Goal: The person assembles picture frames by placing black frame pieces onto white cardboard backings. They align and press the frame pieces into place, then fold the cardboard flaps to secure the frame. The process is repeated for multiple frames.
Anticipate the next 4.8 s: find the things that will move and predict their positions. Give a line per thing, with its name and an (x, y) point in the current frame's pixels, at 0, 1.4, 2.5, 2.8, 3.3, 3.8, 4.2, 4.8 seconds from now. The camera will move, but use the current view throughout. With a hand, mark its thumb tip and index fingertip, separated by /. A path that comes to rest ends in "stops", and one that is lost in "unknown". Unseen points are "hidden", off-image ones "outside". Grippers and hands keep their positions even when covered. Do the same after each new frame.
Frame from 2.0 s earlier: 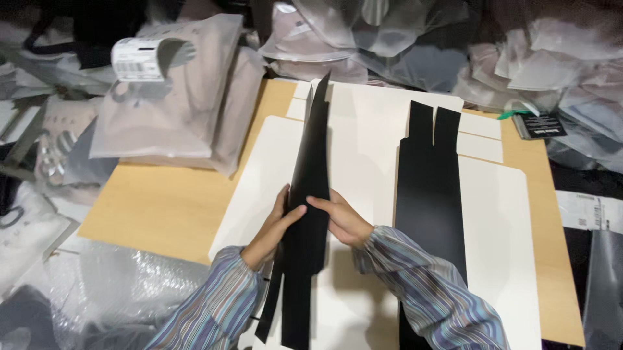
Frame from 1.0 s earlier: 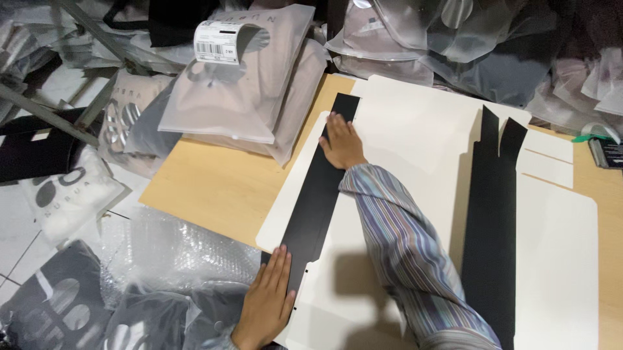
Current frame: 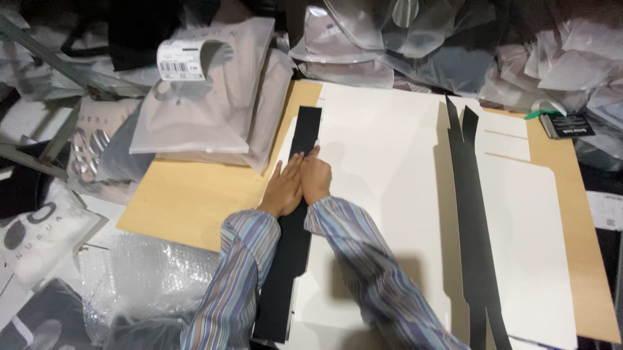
black and white folding cardboard box: (385, 219) (383, 221) (372, 215) (375, 207) stops
left hand: (306, 180)/(309, 154) (312, 191)/(322, 173) (507, 265)/(520, 232) (465, 231)/(486, 218) (451, 216)/(461, 202) (450, 206)/(462, 195) (453, 199)/(463, 190) (453, 201)/(463, 194)
right hand: (308, 155)/(322, 130) (297, 258)/(302, 224) (613, 256)/(583, 235) (504, 267)/(531, 232) (466, 190)/(483, 165) (478, 234)/(491, 203) (478, 222)/(501, 198) (477, 171)/(475, 169)

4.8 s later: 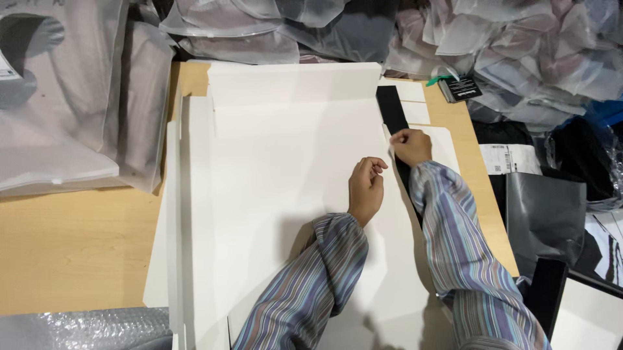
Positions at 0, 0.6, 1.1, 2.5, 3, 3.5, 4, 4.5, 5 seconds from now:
black and white folding cardboard box: (302, 194) (301, 202) (275, 208) (294, 215) (321, 212) (313, 206) (312, 200) (320, 206) (323, 208)
left hand: (376, 177)/(383, 169) (374, 180)/(382, 172) (359, 179)/(364, 176) (126, 303)/(133, 271) (176, 333)/(194, 309) (168, 309)/(174, 298) (181, 278)/(164, 278) (223, 287)/(220, 283) (246, 302)/(245, 296)
right hand: (392, 141)/(390, 139) (393, 173)/(395, 174) (397, 215)/(395, 214) (461, 303)/(455, 268) (468, 302)/(454, 263) (438, 279)/(429, 266) (423, 257)/(439, 234) (431, 267)/(435, 265) (418, 284)/(419, 285)

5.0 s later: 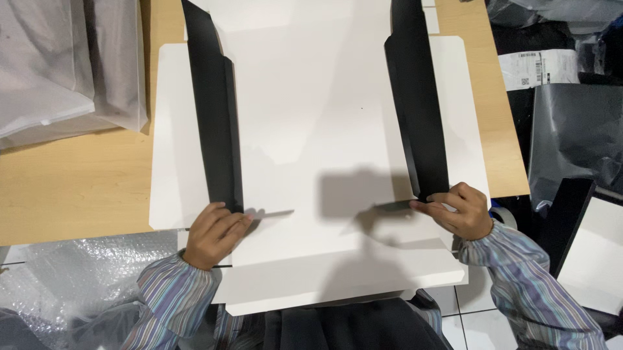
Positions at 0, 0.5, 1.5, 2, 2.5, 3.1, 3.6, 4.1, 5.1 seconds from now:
black and white folding cardboard box: (316, 131) (319, 133) (303, 133) (290, 111) (292, 113) (309, 109) (309, 111) (309, 105) (306, 111)
left hand: (249, 225)/(247, 218) (235, 238)/(247, 223) (216, 245)/(226, 223) unknown
right hand: (419, 203)/(420, 203) (437, 212)/(412, 200) (411, 211)/(401, 206) (388, 203)/(389, 195) (397, 178)/(410, 150) (400, 157)/(397, 125) (383, 169)/(372, 170) (306, 176)/(280, 169) (349, 202)/(341, 168)

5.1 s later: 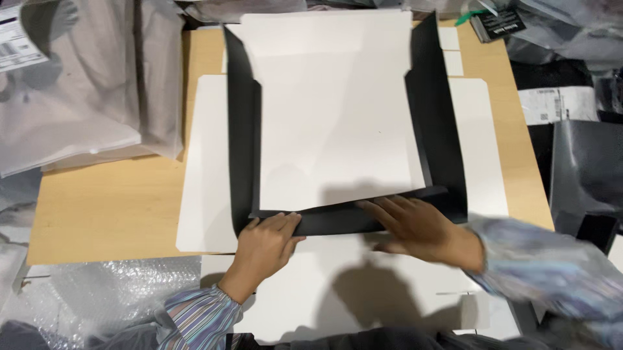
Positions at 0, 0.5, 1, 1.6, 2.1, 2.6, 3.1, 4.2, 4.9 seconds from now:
black and white folding cardboard box: (336, 146) (334, 151) (337, 156) (338, 169) (312, 176) (314, 180) (307, 183) (327, 168) (348, 145)
left hand: (302, 238)/(296, 216) (264, 239)/(260, 237) (290, 259)/(275, 257) (301, 233)/(304, 220) (346, 303)/(341, 290) (360, 313)/(366, 311) (357, 326)/(369, 325) (354, 301)/(373, 266) (336, 279)/(362, 248)
right hand: (377, 237)/(368, 202) (425, 226)/(418, 212) (446, 222)/(431, 211) (392, 273)/(389, 254) (401, 269)/(392, 257) (407, 266)/(398, 261) (408, 277)/(395, 265) (400, 263)/(398, 255) (383, 241)/(383, 227)

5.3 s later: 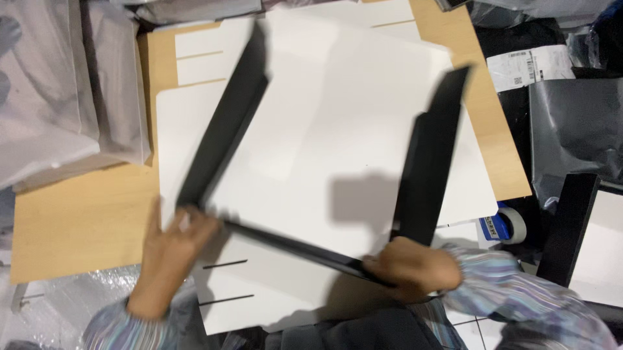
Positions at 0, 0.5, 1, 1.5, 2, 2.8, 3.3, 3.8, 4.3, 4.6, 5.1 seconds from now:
black and white folding cardboard box: (326, 160) (319, 127) (308, 129) (305, 133) (307, 136) (312, 135) (310, 137) (306, 130) (297, 134) (304, 126) (293, 134)
left hand: (222, 235)/(227, 223) (323, 264)/(320, 240) (311, 272)/(307, 241) (310, 282)/(310, 241) (306, 284)/(303, 253) (298, 278)/(291, 246) (304, 275)/(291, 245) (318, 268)/(297, 267) (212, 217)/(216, 211) (271, 228)/(284, 208) (267, 235)/(262, 206)
right hand: (386, 273)/(374, 261) (377, 161)/(381, 148) (329, 241)/(331, 234) (320, 250)/(321, 246) (328, 254)/(322, 253) (325, 261)/(310, 264) (315, 259)/(315, 256) (300, 257)/(290, 238) (361, 249)/(326, 216) (298, 244)/(288, 220) (311, 237)/(294, 210)

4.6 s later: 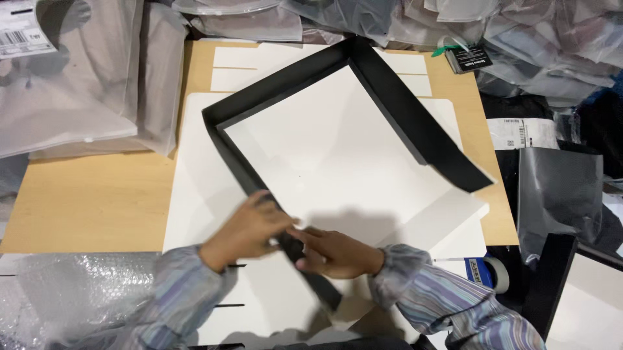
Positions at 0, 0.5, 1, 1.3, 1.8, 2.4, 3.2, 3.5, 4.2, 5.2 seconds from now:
black and white folding cardboard box: (326, 151) (312, 157) (339, 146) (362, 160) (365, 150) (336, 134) (336, 128) (335, 127) (328, 130) (327, 134)
left hand: (277, 241)/(294, 223) (271, 248)/(270, 219) (277, 219)/(270, 208) (273, 191)/(290, 171) (274, 189)/(290, 166) (269, 205)/(284, 188) (269, 201)/(280, 193) (258, 198)/(282, 191) (275, 211)/(271, 190) (266, 220)/(262, 201)
right hand: (303, 260)/(294, 237) (313, 257)/(300, 228) (291, 248)/(301, 212) (334, 290)/(320, 264) (462, 247)/(466, 229) (434, 193)/(431, 185) (436, 211)/(422, 186) (438, 221)/(428, 180) (434, 186)/(433, 186) (405, 200)/(400, 181)

